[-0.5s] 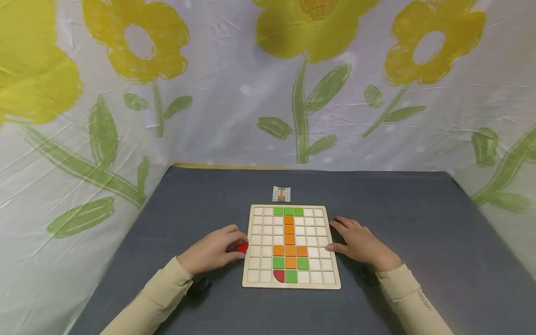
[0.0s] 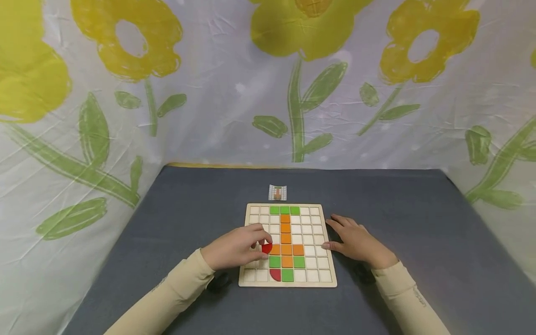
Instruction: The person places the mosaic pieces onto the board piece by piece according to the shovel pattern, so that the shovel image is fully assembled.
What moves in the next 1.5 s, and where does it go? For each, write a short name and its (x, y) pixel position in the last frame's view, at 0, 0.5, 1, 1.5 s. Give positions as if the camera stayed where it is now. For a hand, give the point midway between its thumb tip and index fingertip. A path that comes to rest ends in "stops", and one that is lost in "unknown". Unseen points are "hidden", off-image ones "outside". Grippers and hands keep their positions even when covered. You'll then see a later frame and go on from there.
red quarter-circle mosaic piece: (266, 248) (289, 259) (300, 274) (298, 275)
left hand: (263, 251) (287, 261) (295, 275) (297, 279)

